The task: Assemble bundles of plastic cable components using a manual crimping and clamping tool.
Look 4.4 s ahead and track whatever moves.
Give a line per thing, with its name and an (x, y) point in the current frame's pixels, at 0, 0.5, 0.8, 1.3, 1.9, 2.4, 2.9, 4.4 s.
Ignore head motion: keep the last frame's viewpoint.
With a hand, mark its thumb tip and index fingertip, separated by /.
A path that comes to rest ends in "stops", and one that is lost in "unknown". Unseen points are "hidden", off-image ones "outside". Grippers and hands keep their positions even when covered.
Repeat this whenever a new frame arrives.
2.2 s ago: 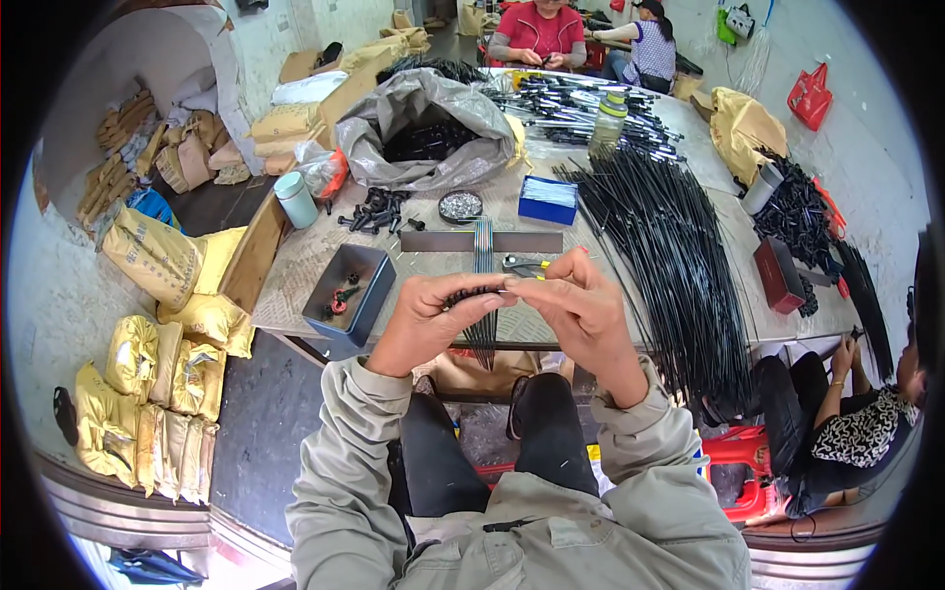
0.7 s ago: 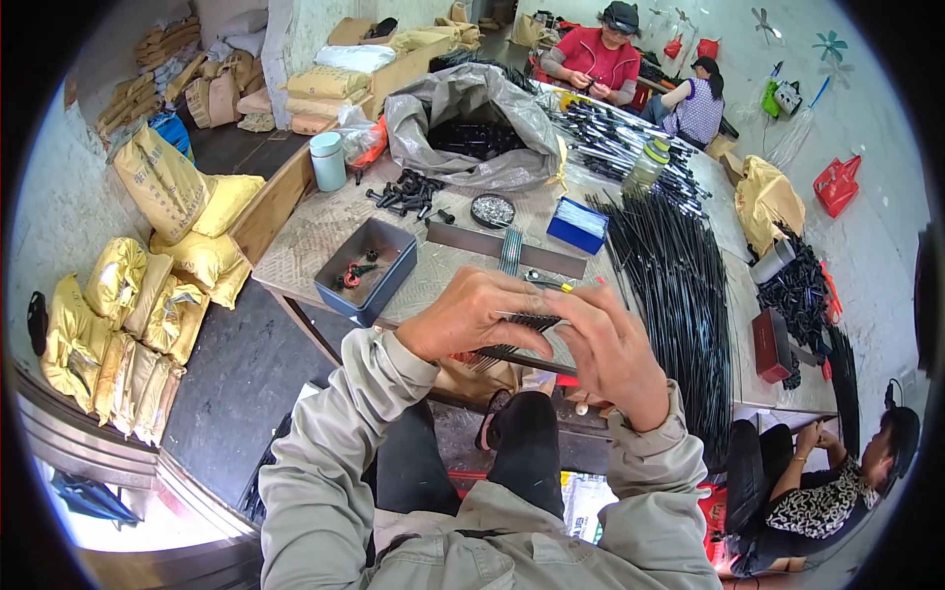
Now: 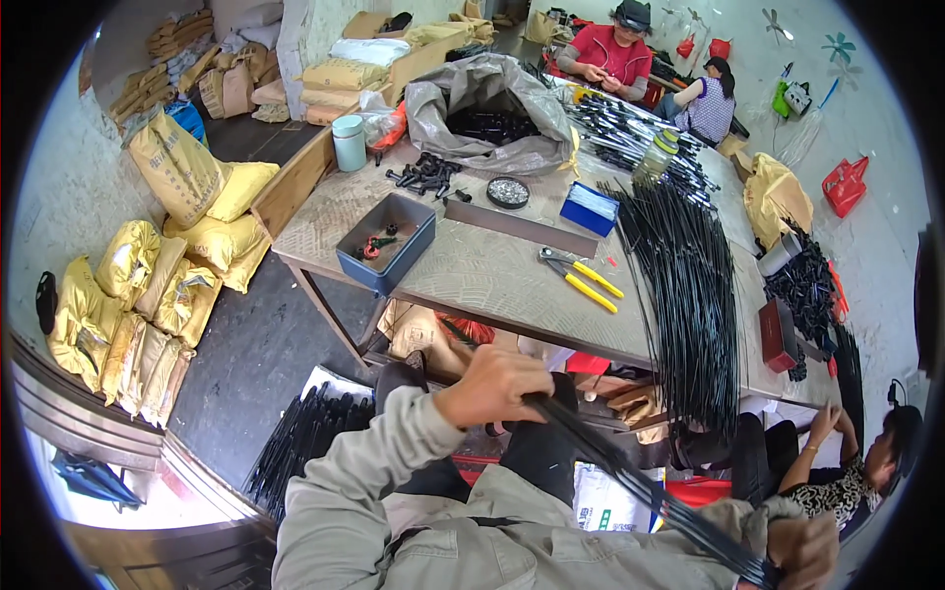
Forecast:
bundle of thin black ribs threaded with wire: (628, 475) (472, 352) (485, 377) (462, 400) (479, 383) (474, 368) (467, 364) (502, 441)
small black plastic notched hub: hidden hidden hidden hidden hidden hidden (436, 168) (514, 356)
left hand: (536, 406)/(540, 378) (462, 388)/(467, 369) (489, 433)/(486, 423) (479, 411)/(488, 419) (482, 373)/(491, 381) (480, 367)/(491, 376) (476, 359)/(487, 368) (496, 393)/(502, 396)
right hand: (629, 535)/(635, 520) (483, 478)/(473, 469) (472, 466)/(462, 459) (470, 464)/(459, 449) (492, 152)/(487, 149) (488, 149)/(482, 141) (446, 165)/(443, 165) (518, 345)/(506, 339)

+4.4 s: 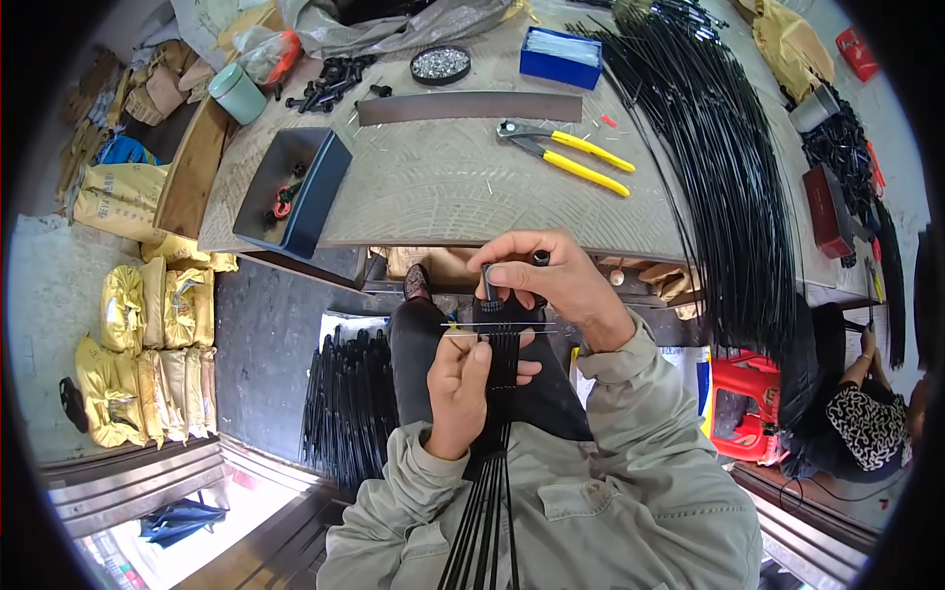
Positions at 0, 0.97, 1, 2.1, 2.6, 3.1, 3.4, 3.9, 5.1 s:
bundle of thin black ribs threaded with wire: (498, 406) (490, 423) (490, 423) (488, 419) (483, 421) (478, 426) (478, 425) (477, 424) (484, 420)
long black plastic runner sleeve: (540, 260) (516, 294) (516, 294) hidden (516, 360) (508, 367) (503, 371) (507, 367) (466, 294)
small black plastic notched hub: (489, 291) (467, 328) (467, 328) (442, 332) (446, 336) (430, 346) (422, 348) (439, 349) (476, 339)
left hand: (479, 342)/(490, 340) (482, 367)/(473, 361) (482, 367)/(474, 361) (453, 361)/(435, 335) (452, 365)/(429, 344) (434, 369)/(427, 358) (428, 369)/(431, 353) (435, 370)/(435, 340) (473, 358)/(474, 328)
right hand: (491, 274)/(475, 266) (470, 322)/(456, 310) (470, 323)/(456, 311) (503, 329)/(488, 318) (465, 376)/(462, 358) (451, 377)/(454, 360) (451, 380)/(448, 360) (469, 359)/(469, 335) (470, 313)/(431, 245)

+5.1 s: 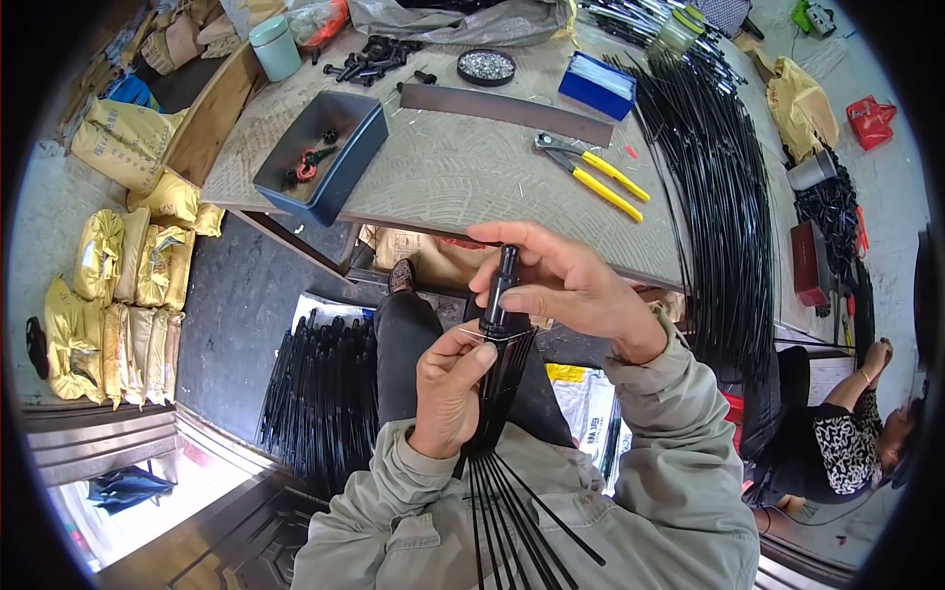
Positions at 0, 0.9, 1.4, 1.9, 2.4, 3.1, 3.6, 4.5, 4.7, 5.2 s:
bundle of thin black ribs threaded with wire: (493, 413) (486, 419) (487, 419) (487, 420) (484, 419) (487, 431) (344, 383) (323, 399) (314, 397) (307, 393)
long black plastic runner sleeve: (503, 286) (491, 286) (483, 289) (471, 293) (406, 302) (405, 317) (375, 345) (309, 365) (305, 368) (299, 365)
small black plastic notched hub: (493, 333) (492, 332) (482, 331) (473, 340) (426, 343) hidden hidden hidden hidden hidden
left hand: (489, 351)/(492, 323) (488, 347)/(485, 314) (481, 344)/(478, 311) (464, 351)/(467, 319) (418, 356)/(439, 324) (409, 362)/(429, 321) (402, 383)/(365, 337) (336, 389)/(330, 359) (332, 395)/(329, 360) (322, 397)/(323, 359)
right hand: (505, 304)/(475, 234) (500, 299)/(478, 222) (491, 310)/(465, 247) (492, 327)/(536, 242) (449, 361)/(448, 360) (444, 369)/(438, 371) (412, 376)/(423, 366) (360, 391)/(372, 381) (363, 400)/(369, 384) (362, 398)/(362, 377)

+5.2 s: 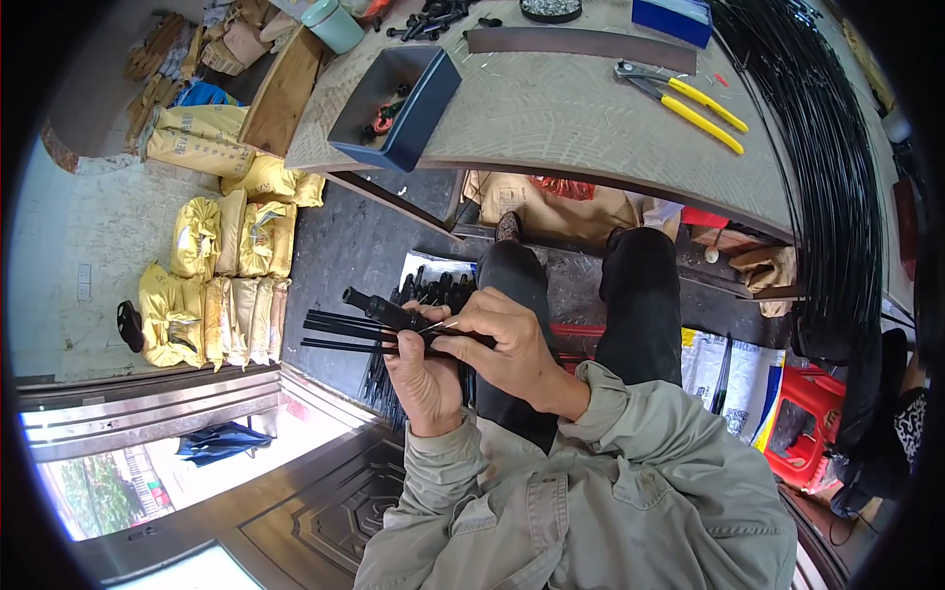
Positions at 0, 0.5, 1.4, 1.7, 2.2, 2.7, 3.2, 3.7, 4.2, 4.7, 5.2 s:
bundle of thin black ribs threaded with wire: (387, 336) (390, 342) (383, 345) (383, 353) (396, 375) (406, 388) (454, 359) (518, 297) (498, 376) (522, 408) (512, 365)
long black plastic runner sleeve: (380, 308) (382, 314) (385, 331) (389, 338) (397, 362) (403, 368) (469, 347) (539, 287) (519, 360) (551, 403) (533, 354)
yellow-handled cutting pliers: (682, 102) (682, 102) (682, 102) (682, 102) (682, 102) (682, 102) (682, 102) (662, 94) (715, 170) (653, 339) (664, 314)
left hand: (400, 339)/(407, 304) (404, 346)/(416, 308) (395, 359)/(425, 318) (402, 364)/(437, 324) (415, 387)/(446, 347) (437, 401)/(454, 351) (523, 335)/(501, 320) (562, 319)/(551, 302) (550, 357)/(532, 342) (556, 403)/(553, 367) (552, 363)/(542, 336)
right hand: (444, 342)/(445, 320) (445, 343)/(447, 332) (454, 353)/(455, 340) (453, 361)/(469, 348) (457, 382)/(455, 324) (465, 381)/(443, 316) (520, 360)/(472, 283) (686, 119)/(703, 106) (691, 209)/(684, 198) (688, 308)/(660, 298) (663, 274)/(639, 270)

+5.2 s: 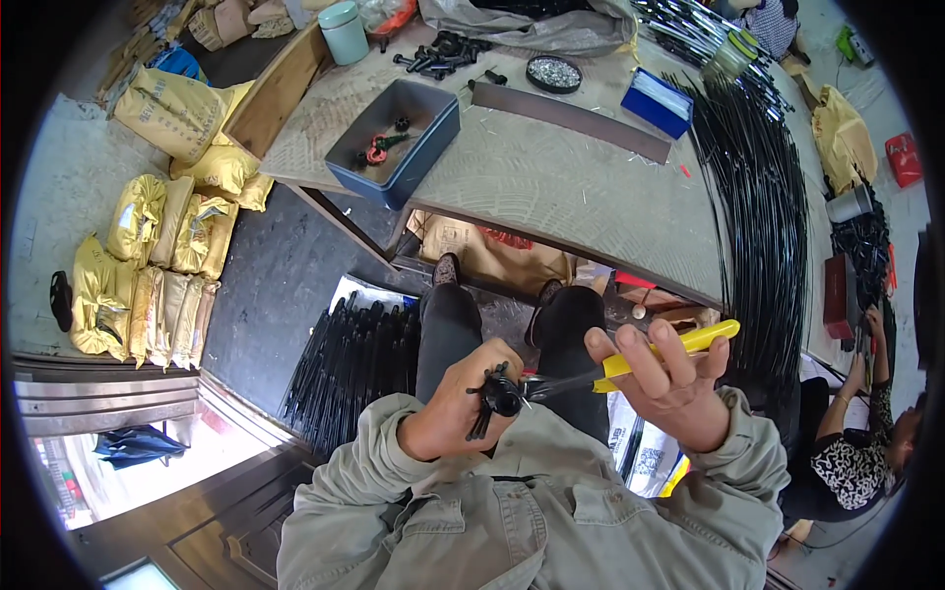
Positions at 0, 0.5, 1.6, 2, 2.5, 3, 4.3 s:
bundle of thin black ribs threaded with wire: (484, 404) (488, 386) (453, 457) (456, 448) (429, 421) (368, 411) (374, 417)
long black plastic runner sleeve: (503, 395) (501, 386) (483, 442) (483, 425) (453, 398) (397, 392) (415, 404)
yellow-handled cutting pliers: (620, 369) (579, 386) (584, 444) (572, 408) (552, 386) (559, 345) (553, 410)
left hand: (518, 404)/(514, 381) (514, 391)/(509, 377) (509, 478)/(535, 411) (521, 466)/(533, 394) (508, 430)/(487, 341) (462, 384)/(436, 303) (472, 451)/(495, 377)
right hand: (618, 337)/(605, 334) (602, 366)/(606, 366) (595, 463)/(586, 416) (604, 427)/(593, 391) (554, 423)/(551, 394) (580, 321)/(543, 306) (590, 456)/(542, 391)

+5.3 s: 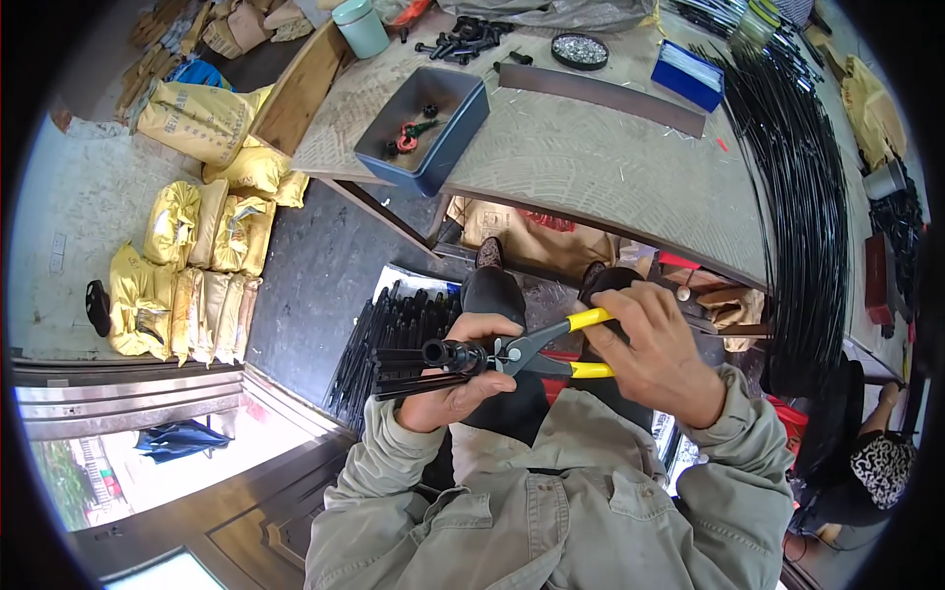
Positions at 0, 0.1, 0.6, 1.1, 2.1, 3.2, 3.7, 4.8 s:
bundle of thin black ribs threaded with wire: (416, 372) (413, 367) (423, 352) (423, 338) (404, 325) (453, 314) hidden (474, 385)
long black plastic runner sleeve: (452, 355) (449, 350) (456, 340) (472, 322) (441, 310) (479, 299) hidden (526, 350)
yellow-handled cutting pliers: (565, 347) (567, 342) (562, 329) (570, 344) (562, 347) (589, 31) (589, 28) (657, 323)
left hand: (514, 386)/(508, 331) (513, 381)/(507, 325) (505, 371)/(498, 313) (457, 342)/(508, 306) (419, 326)/(493, 319) (464, 306)/(509, 297) unknown
right hand: (610, 346)/(593, 322) (612, 343)/(595, 319) (613, 326)/(585, 301) (600, 355)/(587, 330) (581, 379)/(579, 352) (595, 51)/(600, 47) (593, 46)/(599, 40) (545, 373)/(560, 350)

